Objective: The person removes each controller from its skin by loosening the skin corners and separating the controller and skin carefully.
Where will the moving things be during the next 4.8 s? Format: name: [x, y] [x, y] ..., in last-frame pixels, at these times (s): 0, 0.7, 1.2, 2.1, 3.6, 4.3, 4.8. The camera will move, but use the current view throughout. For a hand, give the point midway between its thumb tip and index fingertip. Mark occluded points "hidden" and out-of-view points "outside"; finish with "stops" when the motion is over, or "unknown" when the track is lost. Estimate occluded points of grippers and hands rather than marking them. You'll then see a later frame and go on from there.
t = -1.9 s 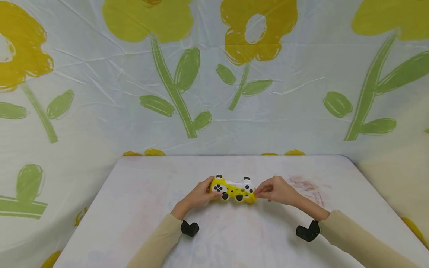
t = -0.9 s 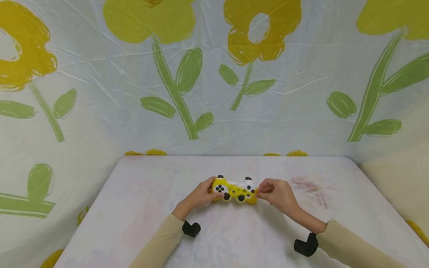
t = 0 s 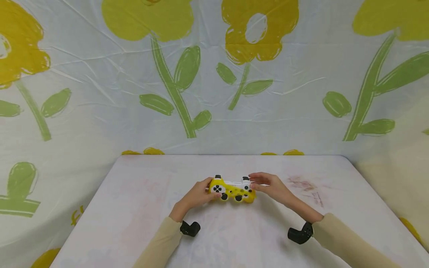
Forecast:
left hand: [227, 188] [224, 186] [222, 183] [238, 187] [235, 193] [236, 197] [234, 193]
right hand: [256, 181] [254, 184] [255, 186] [255, 186] [254, 187] stops

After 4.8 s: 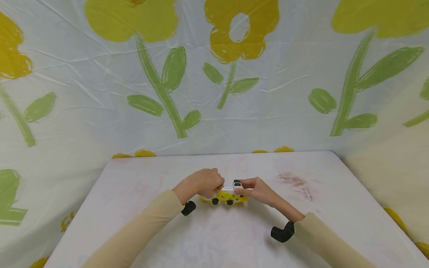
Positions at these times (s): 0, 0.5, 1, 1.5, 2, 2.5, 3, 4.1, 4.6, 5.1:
left hand: [224, 191] [224, 195] [225, 198] [225, 198] [218, 195] [218, 195] [216, 186] [211, 186] stops

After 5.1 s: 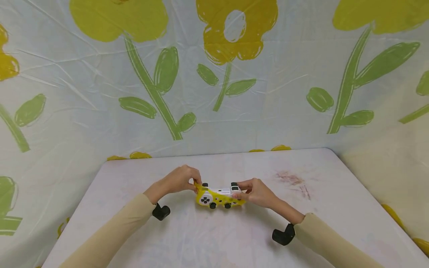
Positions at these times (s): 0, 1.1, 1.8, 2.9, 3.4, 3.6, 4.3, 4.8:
left hand: [206, 190] [204, 198] [203, 198] [201, 199] [197, 205] [197, 205] [203, 201] [206, 192]

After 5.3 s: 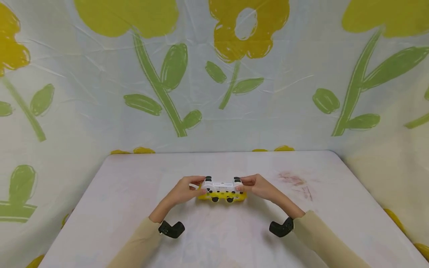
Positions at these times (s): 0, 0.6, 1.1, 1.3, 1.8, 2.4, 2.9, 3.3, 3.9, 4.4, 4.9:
right hand: [243, 184] [244, 183] [252, 185] [251, 189] [244, 192] [241, 193] [241, 192] [241, 195] [240, 196] [241, 200] [242, 205]

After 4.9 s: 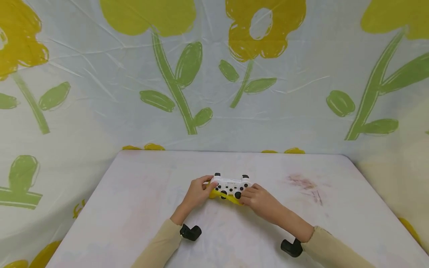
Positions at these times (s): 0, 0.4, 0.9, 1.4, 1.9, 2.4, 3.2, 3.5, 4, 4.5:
right hand: [249, 204] [249, 202] [249, 202] [236, 199] [234, 197] [234, 195] [235, 198] [234, 199] [233, 202] [233, 205]

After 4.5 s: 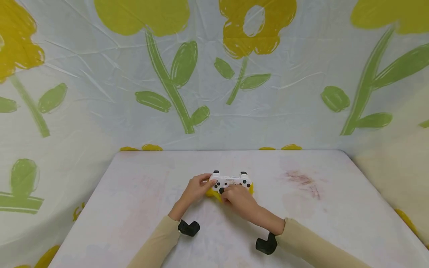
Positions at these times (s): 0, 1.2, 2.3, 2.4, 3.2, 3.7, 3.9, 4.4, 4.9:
yellow silicone controller skin: [222, 197] [230, 192] [232, 193] [232, 195] [231, 193] [231, 190] [230, 189] [230, 192] [231, 194]
left hand: [222, 178] [218, 181] [218, 182] [217, 184] [216, 187] [216, 183] [216, 184] [216, 185] [214, 189]
right hand: [231, 201] [245, 185] [259, 184] [259, 185] [256, 182] [259, 180] [257, 180] [259, 182] [260, 184]

